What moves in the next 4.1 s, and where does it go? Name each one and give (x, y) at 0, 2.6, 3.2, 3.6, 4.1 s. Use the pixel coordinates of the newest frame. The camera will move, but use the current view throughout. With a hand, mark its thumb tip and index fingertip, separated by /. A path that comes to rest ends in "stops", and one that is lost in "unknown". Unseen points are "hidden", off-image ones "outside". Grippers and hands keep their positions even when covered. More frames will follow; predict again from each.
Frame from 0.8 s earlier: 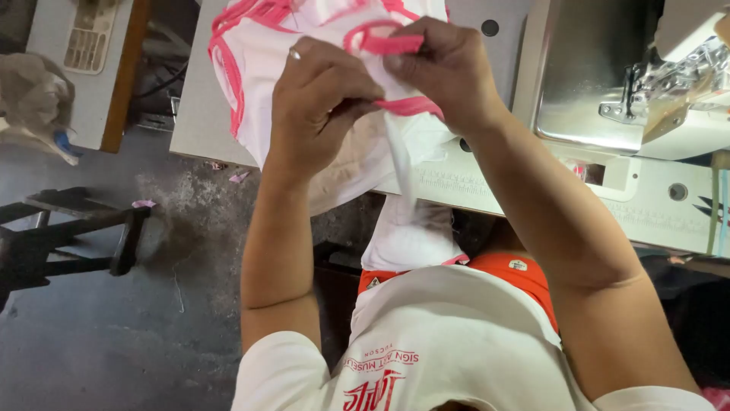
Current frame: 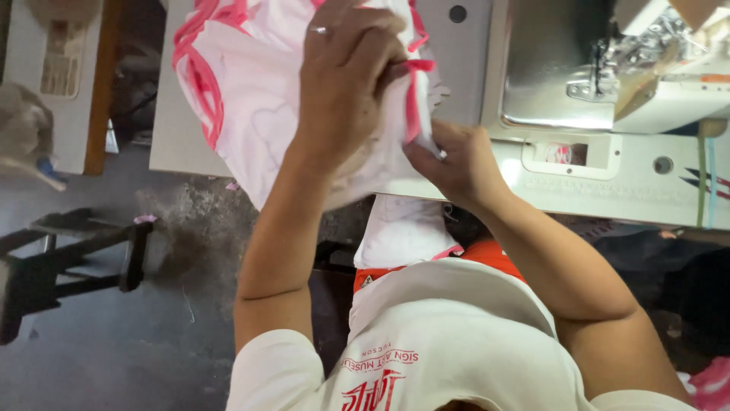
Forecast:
white tank top with pink trim: (382, 120) (475, 123) (485, 88) (477, 99) (489, 124)
right hand: (412, 146)/(449, 157) (536, 175)/(530, 177) (609, 122)/(592, 111) (646, 149)/(596, 147) (642, 210)/(558, 190)

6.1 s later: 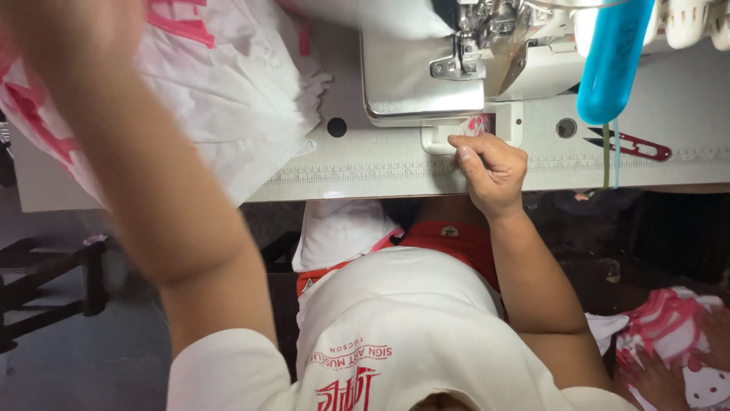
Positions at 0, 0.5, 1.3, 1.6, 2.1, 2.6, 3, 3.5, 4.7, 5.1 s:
white tank top with pink trim: hidden (437, 155) (395, 135) (363, 107) (514, 168) (349, 231) (334, 237) stops
white tank top with pink trim: (217, 114) (217, 114) (217, 114) (217, 114) (217, 114) (217, 114) (217, 114) (177, 128) (172, 260) (226, 156)
right hand: (462, 146)/(449, 141) (460, 156)/(456, 154) (461, 155)/(466, 133) (407, 118)/(410, 77) (585, 151)/(599, 145) (412, 238)/(408, 236) (258, 234)/(263, 230) (83, 97)/(79, 104) (264, 78)/(291, 101) (270, 88)/(262, 69)

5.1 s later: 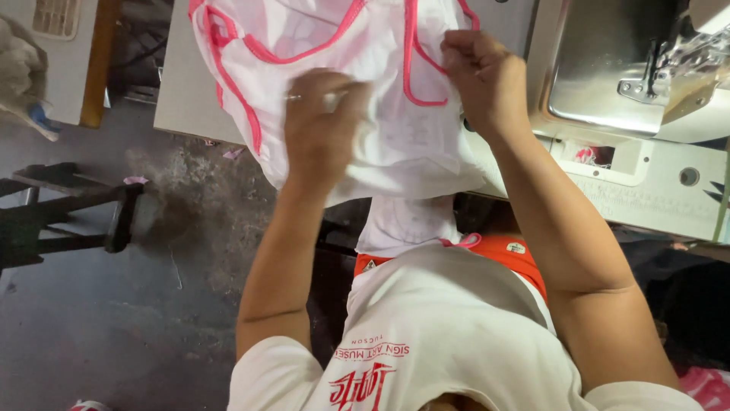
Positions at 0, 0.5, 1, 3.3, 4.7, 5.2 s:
white tank top with pink trim: (371, 114) (345, 112) (388, 130) (520, 122) (518, 107) (504, 125)
left hand: (353, 89)/(350, 84) (451, 96)/(440, 92) (469, 81)/(449, 69) (636, 40)/(612, 24) (652, 188)/(684, 180) (621, 253)/(622, 219)
right hand: (449, 60)/(446, 41) (449, 82)/(453, 82) (463, 94)/(454, 85) (590, 173)/(581, 164) (608, 147)/(611, 136) (605, 208)/(581, 211)

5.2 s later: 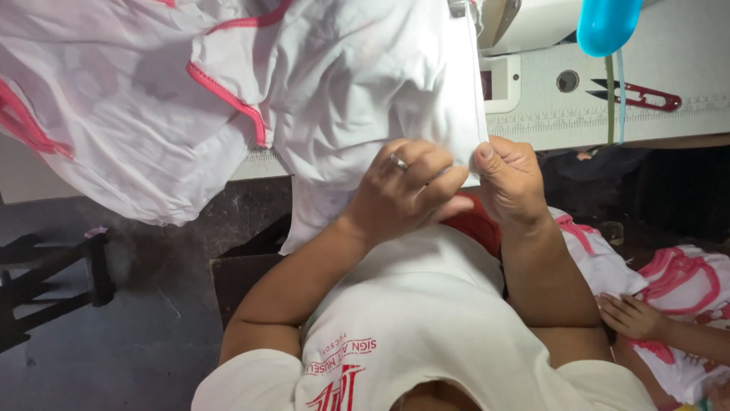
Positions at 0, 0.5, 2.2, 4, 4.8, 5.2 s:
white tank top with pink trim: (348, 91) (351, 100) (321, 128) (342, 84) (348, 193) (326, 207)
left hand: (471, 207)/(465, 169) (459, 184)/(477, 180) (148, 100)/(205, 78) unknown
right hand: (490, 145)/(470, 154) (474, 184)/(505, 134) (458, 114)/(447, 103) (376, 122)/(365, 99) (441, 183)/(442, 181) (373, 214)/(370, 206)

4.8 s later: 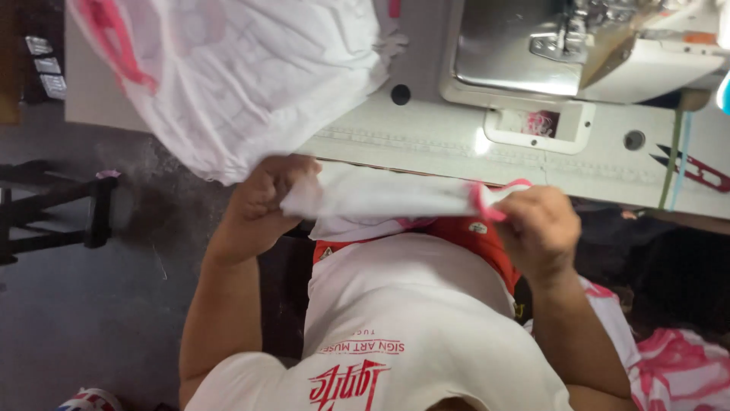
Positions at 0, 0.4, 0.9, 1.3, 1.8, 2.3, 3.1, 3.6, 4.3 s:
white tank top with pink trim: (388, 196) (355, 206) (351, 213) stops
white tank top with pink trim: (251, 74) (251, 74) (248, 69) (244, 74) (194, 117) (205, 118) (266, 121) (266, 117) (273, 119)
left hand: (313, 205)/(309, 166) (295, 134)/(304, 133) (227, 22)/(222, 16) (227, 47)/(210, 49) (197, 58)/(168, 55) (219, 56)/(199, 37) (230, 107)/(219, 96) (235, 77)/(213, 76) (206, 79)/(193, 78)
right hand: (488, 208)/(492, 206) (411, 222)/(409, 214) (330, 74)/(330, 70) (257, 16)/(274, 1) (233, 41)/(226, 36) (257, 66)/(237, 55) (372, 118)/(365, 107) (337, 134)/(343, 139) (359, 126)/(367, 125)

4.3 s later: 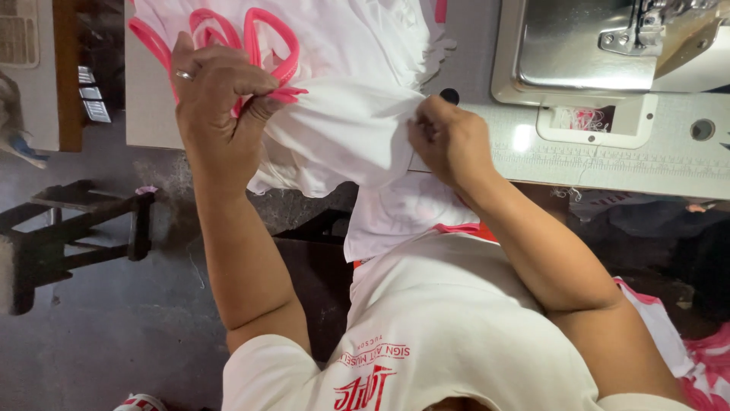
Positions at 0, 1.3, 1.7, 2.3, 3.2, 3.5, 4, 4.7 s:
white tank top with pink trim: (336, 126) (321, 122) (478, 125) (507, 131) (512, 128) (538, 123) (548, 125) (534, 124)
left hand: (287, 91)/(272, 91) (261, 97)/(244, 92) (565, 13)/(537, 9) (590, 72)/(588, 64) (595, 58)/(595, 55) (614, 70)/(607, 60) (626, 60)/(620, 56) (636, 50)/(627, 29)
right hand: (413, 127)/(422, 126) (384, 104)/(394, 96) (524, 197)/(531, 207) (554, 125)/(558, 134) (557, 125)/(554, 136) (619, 92)/(624, 82) (672, 62)/(659, 65) (571, 133)/(563, 138)

